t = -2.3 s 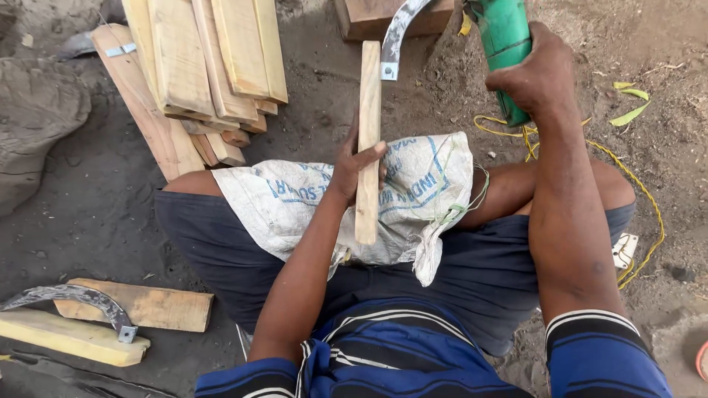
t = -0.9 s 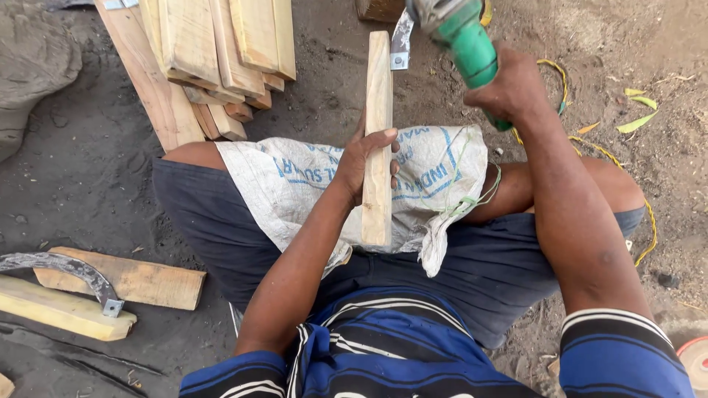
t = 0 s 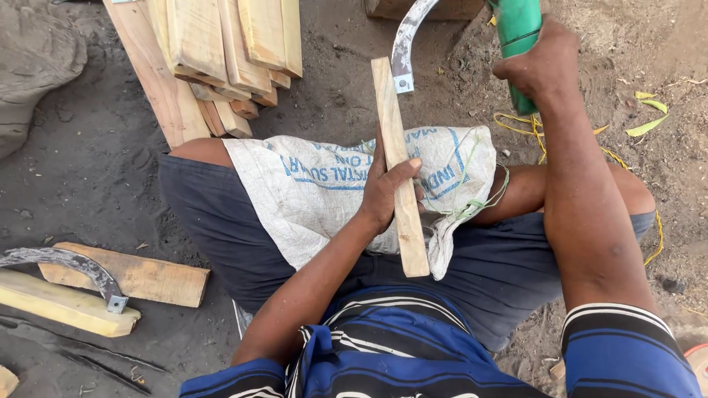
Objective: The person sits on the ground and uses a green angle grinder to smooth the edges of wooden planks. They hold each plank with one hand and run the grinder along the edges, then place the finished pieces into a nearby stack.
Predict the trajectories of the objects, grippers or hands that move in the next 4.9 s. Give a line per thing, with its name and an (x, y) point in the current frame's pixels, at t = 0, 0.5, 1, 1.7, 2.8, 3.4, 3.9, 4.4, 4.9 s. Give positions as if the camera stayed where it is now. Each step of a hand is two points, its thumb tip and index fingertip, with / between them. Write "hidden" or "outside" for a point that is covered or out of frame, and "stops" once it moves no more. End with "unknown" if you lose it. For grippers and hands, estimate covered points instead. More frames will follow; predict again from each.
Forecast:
green angle grinder: (518, 24) (518, 29) (493, 33) (473, 42) (460, 36) (467, 29) (459, 50) (482, 29) (496, 27)
pale wooden plank with curved blade: (398, 166) (389, 161) (391, 147) (382, 147) (377, 153) (399, 167) (404, 175) (402, 179) (403, 183)
left hand: (415, 166)/(381, 120) (408, 176)/(370, 125) (416, 171)/(366, 119) (398, 165)/(366, 113) (390, 155)/(389, 138) (413, 161)/(406, 143) (416, 164)/(407, 145) (415, 170)/(409, 155) (415, 175)/(410, 158)
right hand: (491, 67)/(524, 34) (493, 68)/(525, 33) (483, 69)/(503, 16) (479, 90)/(482, 36) (473, 97)/(482, 56) (472, 95)/(489, 47) (469, 98)/(485, 51) (478, 85)/(507, 47) (486, 84)/(515, 49)

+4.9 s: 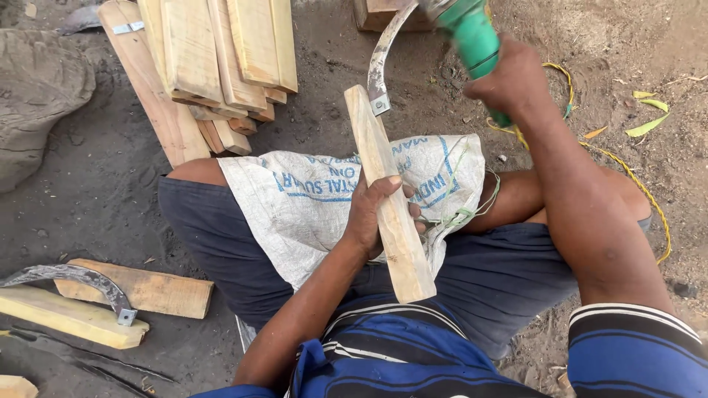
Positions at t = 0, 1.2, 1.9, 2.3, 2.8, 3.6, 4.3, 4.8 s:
green angle grinder: (473, 39) (477, 35) (464, 52) (515, 57) (431, 76) (521, 34) (517, 51) (446, 58)
pale wooden plank with curved blade: (385, 190) (248, 75) (249, 75) (251, 76) (253, 72) (258, 74) stops
left hand: (394, 181)/(392, 166) (268, 59)/(272, 63) (270, 58)/(266, 59) (269, 57)/(274, 62) (270, 53)/(269, 59) (274, 56)/(282, 60) stops
right hand: (467, 92)/(493, 58) (472, 83)/(492, 47) (467, 105)/(489, 73) (480, 48)/(506, 28) (438, 123)/(453, 96) (474, 57)/(496, 28) (477, 47)/(505, 24) (455, 105)/(475, 75)

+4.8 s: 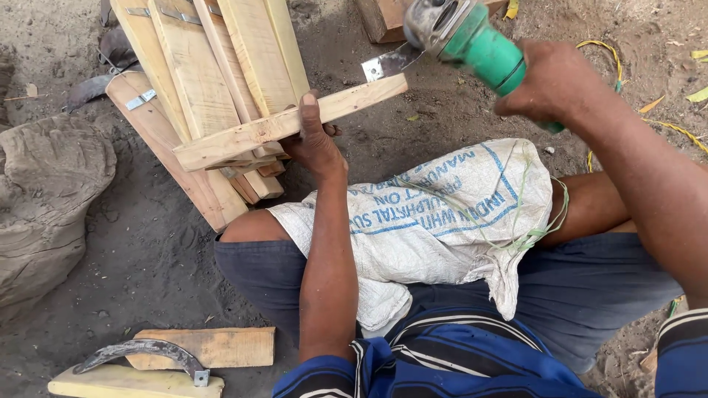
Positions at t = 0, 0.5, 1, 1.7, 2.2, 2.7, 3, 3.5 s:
green angle grinder: (487, 53) (581, 53) (532, 75) (580, 35) (475, 77) (590, 19) outside outside
pale wooden plank with curved blade: (293, 122) (338, 183) (468, 211) (465, 221) (302, 175) (281, 165) (313, 176) (487, 44)
left hand: (309, 99)/(312, 94) (381, 139)/(335, 114) (461, 187)/(464, 186) (459, 191)/(449, 182) (335, 132)/(305, 116) (332, 124)/(310, 104) (362, 97)/(328, 78) (479, 56)/(395, 11)
right hand: (505, 105)/(522, 65) (552, 60)/(573, 21) (556, 127)/(551, 82) (562, 71)/(598, 28) (500, 125)/(502, 88) (544, 24)/(569, 9) (610, 55)/(623, 28) (687, 48)/outside

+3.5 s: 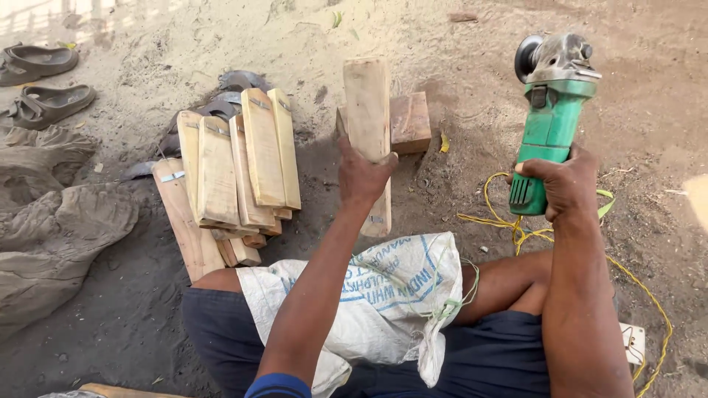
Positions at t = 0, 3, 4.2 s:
green angle grinder: (550, 124) (543, 155) (471, 146)
pale wooden plank with curved blade: (368, 138) outside outside
orange-toned wooden plank with curved blade: (217, 171) (236, 197) (377, 198)
left hand: (395, 157)/(338, 124) (247, 217)/(250, 177) (381, 220)/(376, 201)
right hand: (525, 162)/(537, 141) (542, 141)/(537, 127) (472, 173)/(481, 137)

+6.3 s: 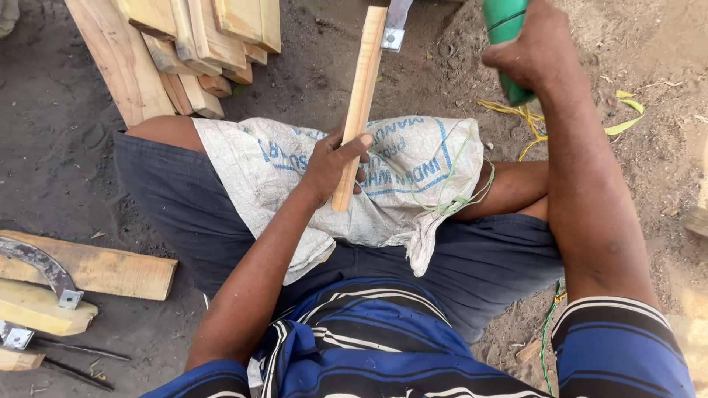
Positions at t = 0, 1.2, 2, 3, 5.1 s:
green angle grinder: (506, 20) (520, 12) (552, 58) (500, 15) hidden
orange-toned wooden plank with curved blade: (360, 108) (363, 114) (377, 123) (361, 104) (369, 70)
left hand: (369, 138)/(366, 125) (380, 166)/(353, 119) (384, 152)/(369, 124) (363, 110)/(376, 128) (382, 100)/(360, 52)
right hand: (489, 57)/(522, 12) (512, 42)/outside (524, 35)/(558, 9) (489, 47)/outside unknown

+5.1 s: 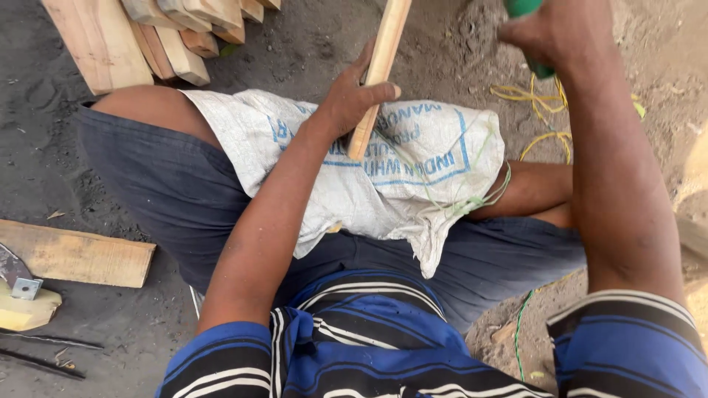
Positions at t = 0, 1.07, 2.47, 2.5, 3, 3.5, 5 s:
green angle grinder: hidden outside (560, 15) (563, 15) (511, 11) hidden (503, 11)
orange-toned wooden plank with curved blade: (383, 61) (388, 54) (387, 59) (388, 60) (375, 68) (372, 68) (361, 117)
left hand: (394, 97)/(373, 38) (394, 98)/(371, 33) (395, 100)/(369, 39) (395, 102)/(370, 41) (386, 99)/(367, 47) (382, 96)/(377, 74) (399, 87)/(386, 89)

